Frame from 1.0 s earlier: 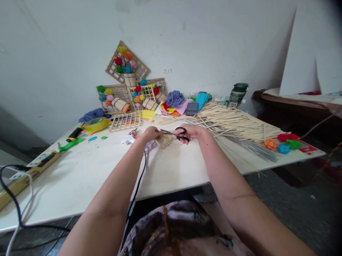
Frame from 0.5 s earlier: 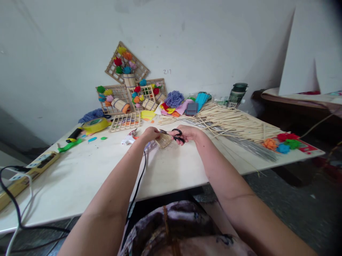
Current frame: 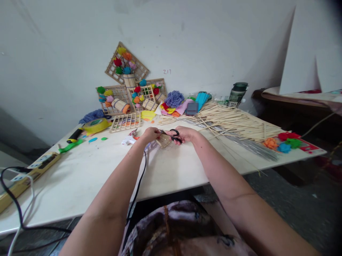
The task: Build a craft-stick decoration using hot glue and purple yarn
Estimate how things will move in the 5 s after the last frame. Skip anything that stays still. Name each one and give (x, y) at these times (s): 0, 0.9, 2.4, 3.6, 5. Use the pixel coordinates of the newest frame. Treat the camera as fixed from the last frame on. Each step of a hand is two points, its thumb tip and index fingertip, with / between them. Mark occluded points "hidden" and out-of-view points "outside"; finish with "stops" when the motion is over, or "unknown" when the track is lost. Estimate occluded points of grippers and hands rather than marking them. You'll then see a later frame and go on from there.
right hand: (164, 130)/(171, 140) (162, 132)/(170, 136) (161, 131)/(169, 135) (158, 131)/(167, 135) (158, 131)/(164, 133)

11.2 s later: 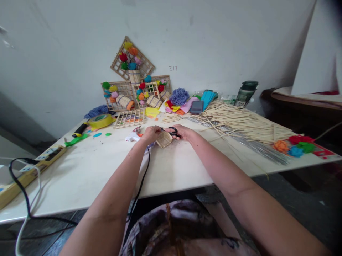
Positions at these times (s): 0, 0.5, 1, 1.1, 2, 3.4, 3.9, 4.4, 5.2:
length of purple yarn: (151, 145) (151, 145) (151, 145) (151, 145) (151, 145) hidden (109, 147) stops
right hand: (162, 129)/(169, 133) (164, 129)/(169, 134) (166, 130)/(171, 134) (166, 130)/(172, 133) (163, 128)/(168, 132) (168, 125)/(167, 129) stops

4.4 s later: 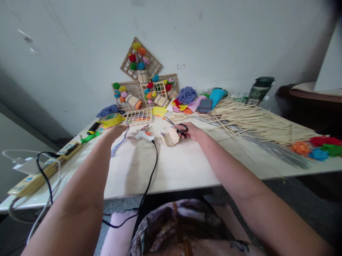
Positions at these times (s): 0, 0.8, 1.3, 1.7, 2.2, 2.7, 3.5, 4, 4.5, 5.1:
black-handled scissors: (178, 129) (178, 129) (177, 128) (178, 126) (189, 123) (186, 132) stops
curved wooden stick basket: (170, 137) (170, 137) (172, 138) (173, 136) (171, 133) (174, 130) (177, 120) (171, 121) (170, 119) (165, 122)
right hand: (174, 125)/(175, 129) (175, 125)/(174, 128) (175, 124)/(173, 128) (176, 124)/(174, 127) (183, 126)/(188, 126) (182, 118)/(183, 123) (187, 117)/(184, 120) (183, 119)/(179, 120) stops

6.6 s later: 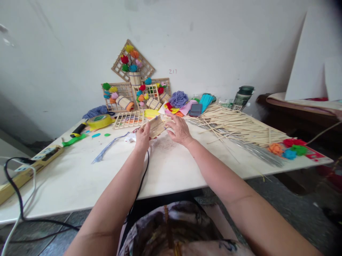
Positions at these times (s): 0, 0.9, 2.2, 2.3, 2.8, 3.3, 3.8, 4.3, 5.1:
left hand: (149, 122)/(153, 125) (149, 122)/(152, 125) (156, 126)/(153, 122) (156, 127)/(153, 123) (161, 128)/(157, 123) (158, 126)/(154, 123) (152, 124)/(151, 125) (153, 125)/(152, 126) (158, 126)/(154, 124)

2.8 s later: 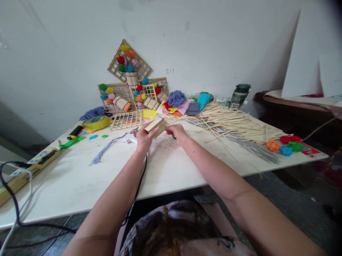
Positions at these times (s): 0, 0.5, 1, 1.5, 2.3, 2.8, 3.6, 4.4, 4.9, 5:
left hand: (158, 128)/(154, 124) (155, 126)/(152, 123) (150, 125)/(149, 125) (151, 126)/(149, 126) (155, 126)/(151, 124) (144, 123)/(153, 124) (150, 125)/(164, 130) (162, 132)/(156, 120) (150, 125)/(163, 127) (149, 125)/(165, 129)

